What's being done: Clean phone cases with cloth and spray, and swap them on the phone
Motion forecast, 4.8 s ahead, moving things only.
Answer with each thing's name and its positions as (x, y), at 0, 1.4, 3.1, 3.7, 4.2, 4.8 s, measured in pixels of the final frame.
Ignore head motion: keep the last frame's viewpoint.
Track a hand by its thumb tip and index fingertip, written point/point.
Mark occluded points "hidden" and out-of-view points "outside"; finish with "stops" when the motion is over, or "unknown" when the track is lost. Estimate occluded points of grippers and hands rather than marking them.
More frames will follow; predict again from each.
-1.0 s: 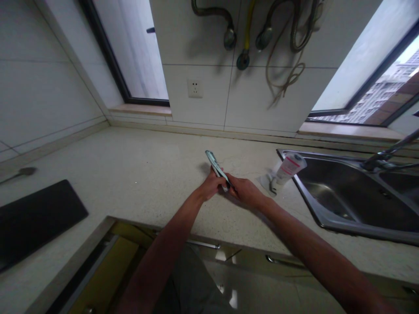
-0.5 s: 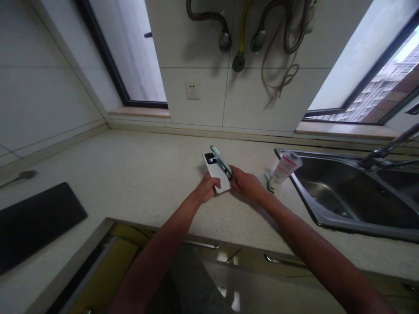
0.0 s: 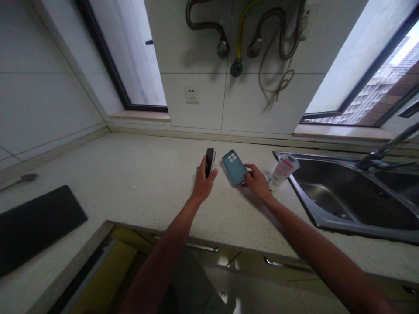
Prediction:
white smartphone with black screen: (210, 162) (204, 178) (201, 182) stops
teal cartoon phone case: (235, 167) (231, 188) (233, 193) stops
clear cleaner bottle with pink label: (283, 170) (283, 170) (280, 163) (246, 169) (243, 170) (248, 172)
left hand: (216, 170)/(207, 158) (212, 182)/(199, 174) (233, 188)/(233, 187) (230, 164)/(232, 168) (228, 168)/(227, 176) (228, 168)/(237, 173)
right hand: (244, 174)/(242, 166) (239, 200)/(234, 183) (271, 163)/(279, 163) (252, 165)/(249, 165) (248, 168)/(246, 167) (256, 164)/(254, 166)

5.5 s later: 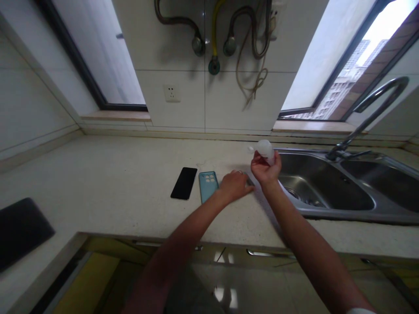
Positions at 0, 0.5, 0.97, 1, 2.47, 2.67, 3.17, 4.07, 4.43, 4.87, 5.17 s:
clear cleaner bottle with pink label: (264, 151) (266, 150) (262, 152) (261, 152) (231, 169) (246, 158) (238, 163) (234, 166) (235, 164) (258, 161) (257, 163)
small grey cleaning cloth: (249, 181) (249, 181) (224, 176) (222, 175) (213, 173) (212, 173) (210, 176) (209, 175) (211, 174) stops
left hand: (255, 188)/(248, 183) (243, 176)/(245, 176) (223, 170)/(220, 170) (221, 170)/(218, 169) (212, 167)/(218, 162) (209, 165)/(214, 162) (212, 166)/(218, 165) (211, 167)/(218, 164) (213, 165)/(219, 163) (209, 159)/(212, 160) (213, 162)/(210, 166)
right hand: (276, 150)/(268, 150) (277, 150)/(270, 149) (273, 150)/(267, 150) (273, 150)/(266, 150) (224, 175)/(224, 165) (245, 155)/(245, 154) (248, 154)/(245, 159) (225, 169)/(228, 163) (227, 166)/(231, 162) (251, 160)/(257, 160) (258, 151)/(266, 145)

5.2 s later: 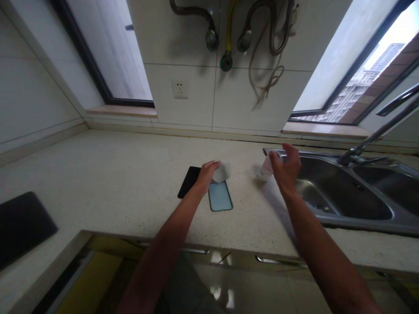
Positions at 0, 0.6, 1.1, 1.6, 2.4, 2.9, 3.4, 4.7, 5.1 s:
teal cartoon phone case: (220, 194) (220, 194) (220, 193) (219, 180) (225, 190) (225, 191) (216, 178) (224, 190) (225, 190)
small grey cleaning cloth: (221, 173) (229, 179) (233, 179) (230, 170) (224, 170) (226, 169) (213, 188) (226, 165) (221, 166)
left hand: (222, 162)/(219, 166) (219, 165)/(217, 173) (212, 176)/(210, 173) (213, 164)/(220, 165) (220, 163)/(230, 168) (221, 162)/(232, 169) (203, 159)/(216, 160) (220, 163)/(232, 163) (218, 162)/(230, 163)
right hand: (270, 153)/(279, 147) (231, 174)/(234, 178) (234, 172)/(236, 173) (231, 176)/(233, 177) (228, 175)/(227, 172) (221, 183)/(214, 172) (214, 201)/(205, 199) (217, 187)/(219, 167) (214, 192)/(212, 172)

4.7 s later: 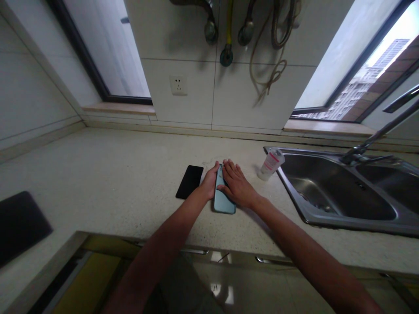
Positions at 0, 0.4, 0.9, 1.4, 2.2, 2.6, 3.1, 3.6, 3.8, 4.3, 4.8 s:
teal cartoon phone case: (224, 190) (224, 190) (214, 175) (215, 174) (222, 177) (223, 180) (223, 178) (226, 183) (226, 188) (220, 175) (213, 173)
small grey cleaning cloth: (226, 164) (220, 165) (213, 191) (224, 188) (233, 168) (225, 172) (216, 176) (232, 162) (226, 165) (218, 176) (223, 186)
left hand: (219, 162)/(232, 162) (217, 161)/(230, 162) (199, 156)/(213, 155) (204, 154)/(221, 161) (221, 167)/(226, 163) (218, 161)/(227, 161) (215, 160)/(229, 164) (219, 161)/(233, 163) (221, 163)/(237, 168) (206, 158)/(226, 161) (197, 159)/(213, 154)
right hand: (217, 187)/(219, 166) (213, 192)/(211, 171) (216, 206)/(210, 204) (223, 196)/(224, 196) (236, 172)/(236, 162) (225, 181)/(222, 169) (215, 192)/(210, 178) (227, 176)/(225, 165) (224, 179)/(223, 163) (215, 199)/(207, 185) (223, 193)/(220, 195)

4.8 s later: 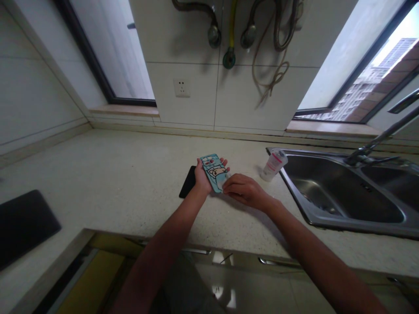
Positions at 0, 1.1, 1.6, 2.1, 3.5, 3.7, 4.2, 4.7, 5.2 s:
white smartphone with black screen: (188, 181) (188, 181) (188, 181) (188, 181) (188, 181) (188, 181) (188, 181) (188, 181) (196, 184)
teal cartoon phone case: (215, 174) (232, 185) (239, 193) (230, 180) (226, 179) (224, 189) (221, 189) (225, 197) (221, 209)
small grey cleaning cloth: (225, 186) (224, 175) (234, 169) (233, 164) (243, 168) (245, 169) (245, 165) (244, 167) (240, 170)
left hand: (199, 159)/(216, 155) (217, 162)/(233, 171) (232, 166)/(246, 169) (220, 160)/(232, 159) (237, 169)/(225, 156) (240, 173)/(222, 156) (232, 175)/(217, 161) (232, 179)/(229, 171) (208, 177)/(196, 169)
right hand: (226, 193)/(222, 195) (222, 182)/(218, 181) (239, 166)/(234, 166) (238, 165)/(235, 163) (253, 161)/(254, 163) (254, 162)/(252, 160) (249, 160)/(253, 162) (249, 158)/(249, 163) (244, 159)/(244, 164)

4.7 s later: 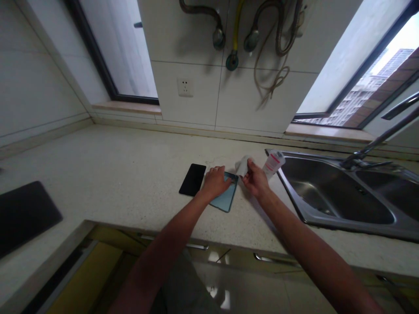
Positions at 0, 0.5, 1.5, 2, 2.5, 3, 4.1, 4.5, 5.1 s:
white smartphone with black screen: (192, 180) (197, 179) (207, 174) (224, 183) (221, 178) (213, 171) (214, 171) (221, 180) (225, 182)
teal cartoon phone case: (225, 192) (220, 203) stops
small grey cleaning cloth: (243, 167) (239, 169) (241, 174) (246, 167) (214, 178) (214, 183) (214, 181) (224, 167) (216, 176)
left hand: (231, 178)/(229, 170) (208, 175)/(196, 167) (192, 153)/(208, 159) (208, 159)/(233, 167) (205, 159)/(229, 164) (196, 157)/(216, 155) (198, 155)/(218, 154) (209, 158)/(230, 159) (208, 158)/(236, 167)
right hand: (248, 158)/(248, 163) (243, 159)/(243, 164) (245, 159)/(244, 166) (244, 162)/(244, 164) (217, 191)/(207, 181) (221, 194)/(212, 191) (220, 193)/(210, 191) (225, 178)/(219, 167) (216, 190)/(206, 180)

